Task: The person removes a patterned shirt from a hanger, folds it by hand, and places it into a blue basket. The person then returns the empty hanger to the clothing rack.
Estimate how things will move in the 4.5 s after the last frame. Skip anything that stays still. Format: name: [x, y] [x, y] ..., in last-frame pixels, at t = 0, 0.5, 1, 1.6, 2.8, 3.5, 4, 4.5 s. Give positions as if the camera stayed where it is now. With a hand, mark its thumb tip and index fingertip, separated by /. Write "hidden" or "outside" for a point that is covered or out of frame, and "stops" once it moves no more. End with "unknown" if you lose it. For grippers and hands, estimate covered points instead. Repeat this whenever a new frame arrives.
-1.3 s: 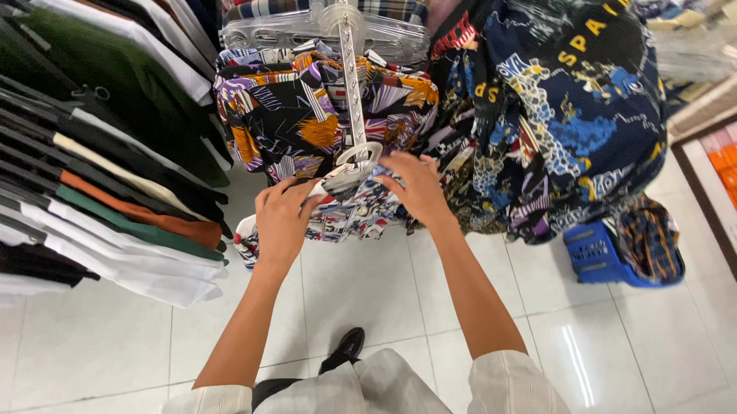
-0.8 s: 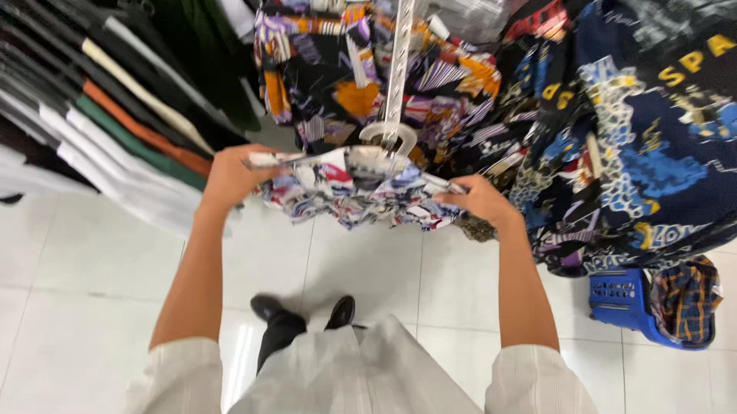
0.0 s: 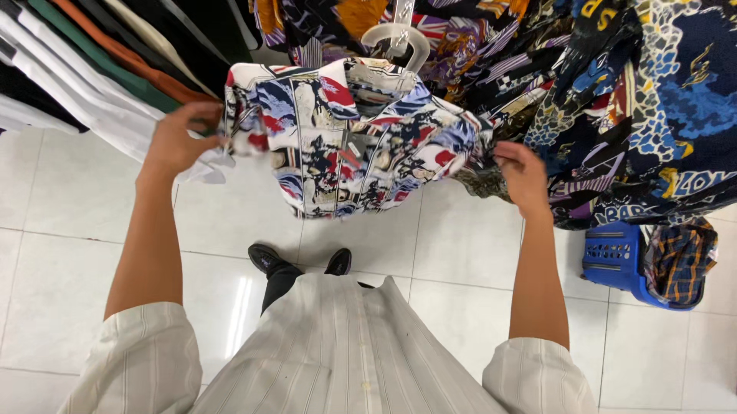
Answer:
white, red and blue patterned shirt on hanger: [351, 132] [370, 115] [372, 114] [376, 46] outside outside [375, 17] [376, 22]
black, orange and purple patterned shirt on hanger: [386, 25] [386, 25] [386, 25] outside outside outside outside outside
left hand: [226, 142]/[219, 109] [298, 40]/[304, 17] [371, 30]/[383, 12] outside outside outside outside outside
right hand: [501, 161]/[499, 144] [473, 80]/[464, 68] [418, 59]/[411, 53] outside outside outside outside [467, 10]/outside

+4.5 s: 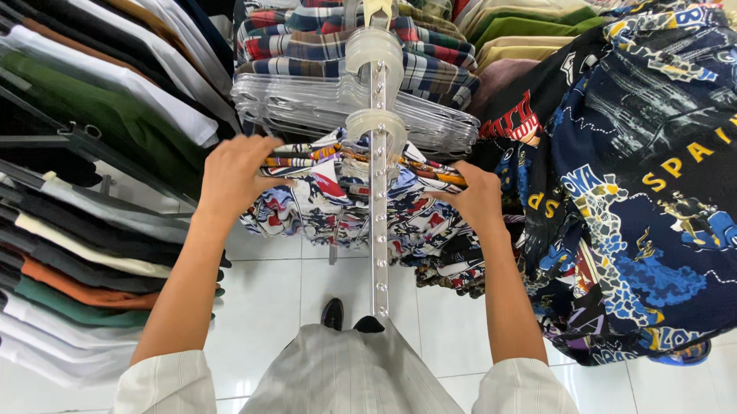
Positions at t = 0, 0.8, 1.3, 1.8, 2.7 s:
white, red and blue patterned shirt on hanger: [348, 205] [347, 210] [341, 211] [342, 187] [345, 208]
black, orange and purple patterned shirt on hanger: [355, 160] [353, 178] [350, 159] [350, 159] [347, 154]
left hand: [287, 184]/[280, 146] [286, 234]/[267, 216] [268, 304]/[254, 293] [292, 213]/[284, 180] [306, 149]/[287, 142]
right hand: [428, 193]/[445, 167] [424, 240]/[437, 222] [423, 287]/[425, 286] [424, 205]/[417, 190] [421, 151]/[418, 157]

